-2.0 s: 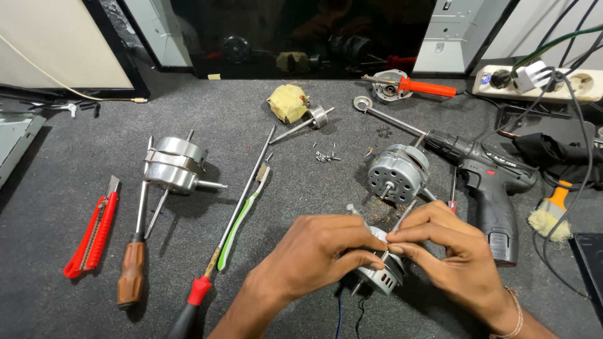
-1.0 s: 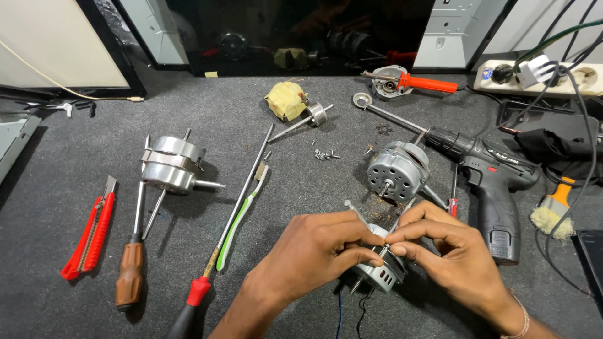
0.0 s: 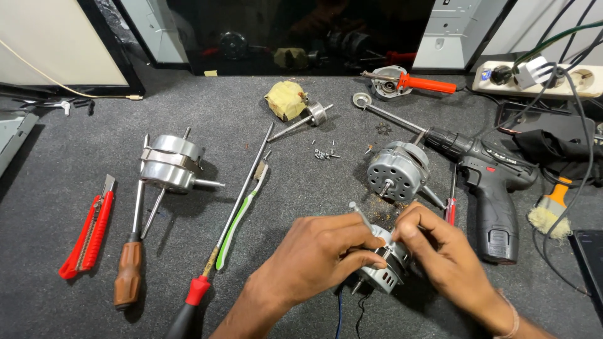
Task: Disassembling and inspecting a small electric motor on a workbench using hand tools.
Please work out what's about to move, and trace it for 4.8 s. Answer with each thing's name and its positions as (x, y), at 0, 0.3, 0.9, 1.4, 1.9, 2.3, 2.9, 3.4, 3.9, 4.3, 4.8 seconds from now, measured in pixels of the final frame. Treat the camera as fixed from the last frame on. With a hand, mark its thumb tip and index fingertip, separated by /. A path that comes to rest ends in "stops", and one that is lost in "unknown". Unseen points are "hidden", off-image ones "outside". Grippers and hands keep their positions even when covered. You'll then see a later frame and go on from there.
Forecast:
right hand: (403, 229)/(394, 242) (391, 237)/(396, 241) (393, 232)/(400, 239) (396, 226)/(405, 238) (390, 242)/(404, 241) (387, 235)/(406, 242) (394, 243)/(413, 248) (390, 239)/(417, 247) (387, 238)/(416, 249) (385, 236)/(418, 250) (400, 252)/(415, 256)

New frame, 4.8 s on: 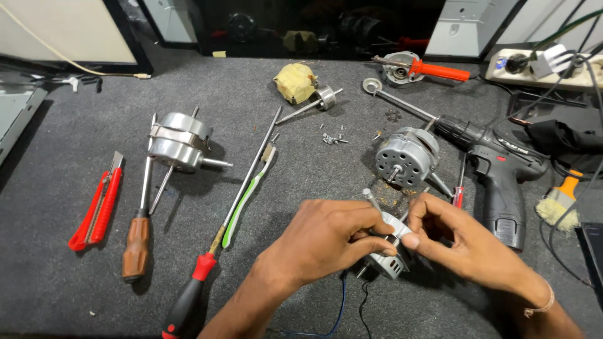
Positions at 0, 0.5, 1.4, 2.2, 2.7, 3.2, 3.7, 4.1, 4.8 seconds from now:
left hand: (391, 247)/(383, 234) (401, 261)/(383, 249) (400, 257)/(382, 244) (399, 254)/(381, 240) (399, 252)/(381, 238) (405, 254)/(388, 239) (406, 256)/(388, 240) (399, 245)/(373, 238) (388, 231)/(381, 222)
right hand: (405, 236)/(419, 240) (403, 239)/(423, 242) (399, 233)/(415, 235) (400, 235)/(417, 236) (396, 228)/(413, 231) (397, 228)/(419, 233) (401, 235)/(419, 237) (393, 227)/(414, 234) (386, 263)/(389, 214)

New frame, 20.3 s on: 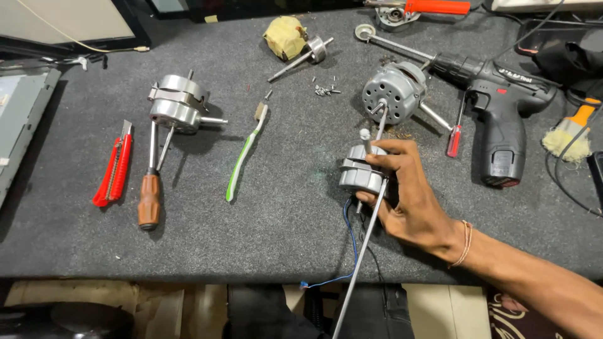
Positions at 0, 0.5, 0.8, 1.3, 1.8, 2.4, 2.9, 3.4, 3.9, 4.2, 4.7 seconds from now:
silver electric motor with blue and black wires: (365, 170) (367, 170) (375, 182) (384, 165) (384, 161) (378, 178) (375, 200) (387, 230) (377, 209) (372, 200) (368, 192)
long screwdriver with red and black handle: hidden hidden hidden (284, 216) (292, 193) (291, 192) (302, 181) (313, 179) stops
right hand: (360, 193)/(373, 158) (358, 193)/(375, 142) (384, 209)/(396, 147) (418, 158)/(387, 123) (411, 152)/(376, 130) (390, 195)/(388, 145) (390, 226)/(386, 177) (422, 253)/(394, 190) (397, 229)/(379, 181) (389, 218)/(373, 175) (387, 210)/(371, 173)

